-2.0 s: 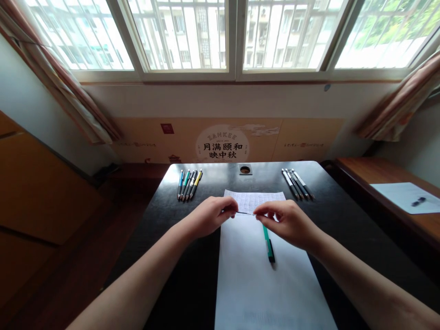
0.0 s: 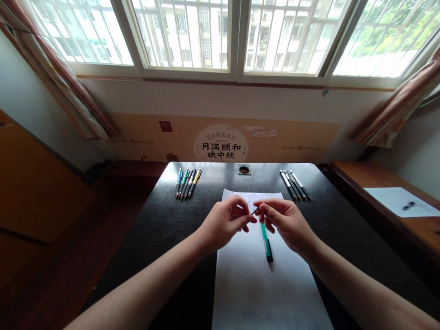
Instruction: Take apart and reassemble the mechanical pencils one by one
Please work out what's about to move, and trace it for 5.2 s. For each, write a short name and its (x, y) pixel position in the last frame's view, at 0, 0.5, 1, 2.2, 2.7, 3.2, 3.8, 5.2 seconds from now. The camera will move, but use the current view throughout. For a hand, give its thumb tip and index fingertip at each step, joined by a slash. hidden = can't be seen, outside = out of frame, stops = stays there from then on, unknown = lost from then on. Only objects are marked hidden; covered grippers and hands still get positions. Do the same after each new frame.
green pen barrel with black grip: (265, 239) (265, 239) (260, 228) (245, 208) (248, 210) (250, 210) stops
thin pen refill: (254, 212) (282, 194) (281, 191) (287, 191) (285, 189) (283, 188) (269, 198) hidden
left hand: (257, 221)/(248, 218) (253, 225)/(257, 227) (265, 251)/(256, 246) (252, 212)/(256, 206) (251, 213)/(252, 222) stops
right hand: (260, 209)/(252, 208) (294, 178)/(289, 180) (293, 177)/(287, 178) (298, 178)/(293, 178) (302, 177)/(296, 176) (302, 175)/(297, 174) (276, 195)/(269, 193) (265, 205)/(261, 187)

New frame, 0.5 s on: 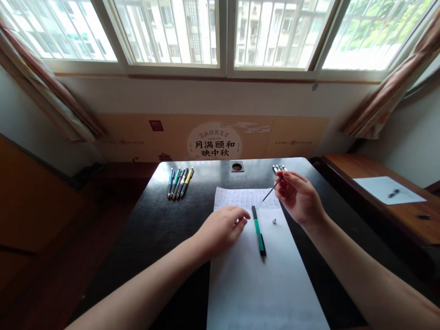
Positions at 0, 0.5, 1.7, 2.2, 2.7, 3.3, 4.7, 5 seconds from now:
green pen barrel with black grip: (258, 231) (252, 223) (235, 205) (239, 206) (241, 206) (243, 206) (244, 205) (241, 203)
thin pen refill: (272, 189) (271, 186) (277, 186) (275, 184) (273, 183) (260, 194) hidden hidden
left hand: (245, 221)/(249, 222) (258, 246)/(249, 242) (243, 209)/(248, 202) (242, 210)/(244, 218) (242, 210)/(244, 219) (244, 211)/(245, 221) (245, 211)/(246, 219) (243, 209)/(246, 216)
right hand: (283, 173)/(278, 174) (282, 171)/(277, 173) (287, 172)/(282, 172) (291, 171)/(286, 170) (290, 169)/(286, 169) (266, 191)/(259, 188) (256, 201)/(251, 184) (268, 197)/(264, 191)

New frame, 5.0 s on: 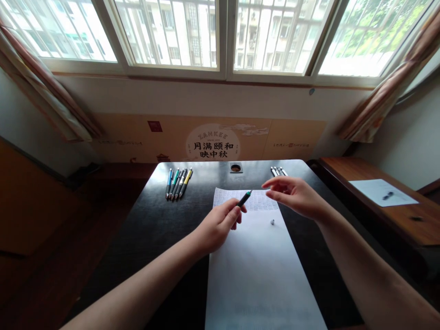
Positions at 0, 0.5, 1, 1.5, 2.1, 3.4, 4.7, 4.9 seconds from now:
green pen barrel with black grip: (240, 204) (230, 205) (242, 207) (243, 211) (243, 213) (236, 213) (236, 209) (239, 205)
silver cone pen tip: (272, 222) (271, 220) (262, 198) (261, 202) (256, 207) hidden hidden hidden
left hand: (242, 209)/(245, 216) (235, 199)/(239, 210) (241, 213)/(242, 221) (241, 216)/(242, 224) (240, 219)/(238, 227) (234, 218)/(236, 217) (233, 213)/(233, 211) (232, 207)/(230, 212)
right hand: (266, 197)/(262, 192) (272, 219)/(270, 219) (265, 200)/(264, 197) (262, 208)/(258, 202) (256, 212)/(252, 209) (249, 209)/(258, 221) (252, 201)/(260, 215) (255, 197)/(262, 211)

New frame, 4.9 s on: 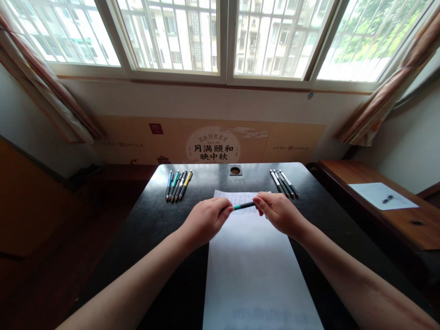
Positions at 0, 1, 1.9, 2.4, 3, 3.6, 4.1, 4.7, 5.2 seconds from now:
green pen barrel with black grip: (238, 207) (235, 209) (249, 209) (257, 201) (260, 196) (273, 209) (267, 215) stops
silver cone pen tip: hidden hidden (253, 239) (252, 228) (252, 223) (248, 228) (242, 229) stops
white paper sheet with writing: (254, 258) (254, 258) (254, 258) (254, 259) (245, 271) stops
left hand: (231, 209)/(230, 214) (231, 213)/(230, 213) (220, 196)/(217, 177) (227, 223)/(233, 209) (225, 232)/(224, 226) (226, 222)/(236, 219) stops
right hand: (254, 199)/(261, 213) (250, 203)/(260, 221) (252, 232)/(248, 180) (254, 217)/(258, 173) (257, 210)/(265, 170) (261, 201)/(248, 218) (251, 227)/(253, 230) stops

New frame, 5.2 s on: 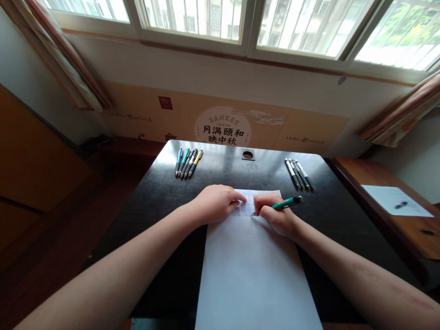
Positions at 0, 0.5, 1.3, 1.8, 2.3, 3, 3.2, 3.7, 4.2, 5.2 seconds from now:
green pen barrel with black grip: (281, 204) (307, 201) (318, 168) (322, 156) (308, 169) (312, 170) (311, 171) (309, 172) stops
silver cone pen tip: (253, 214) (272, 183) hidden hidden hidden hidden hidden hidden hidden hidden
left hand: (237, 203)/(245, 202) (238, 204)/(246, 203) (226, 178)/(230, 179) (230, 188)/(236, 189) (230, 191)/(235, 193) (231, 191)/(236, 194) (232, 191)/(236, 193) (232, 191)/(237, 194) (231, 193)/(237, 196) (175, 156)/(174, 155)
right hand: (262, 214)/(264, 218) (281, 190)/(275, 193) (301, 176)/(295, 193) (311, 161)/(307, 155) (305, 166)/(305, 166) (310, 174)/(307, 169) (307, 173)/(304, 168) (305, 173)/(302, 169) (305, 169)/(303, 165) (319, 157)/(312, 155)

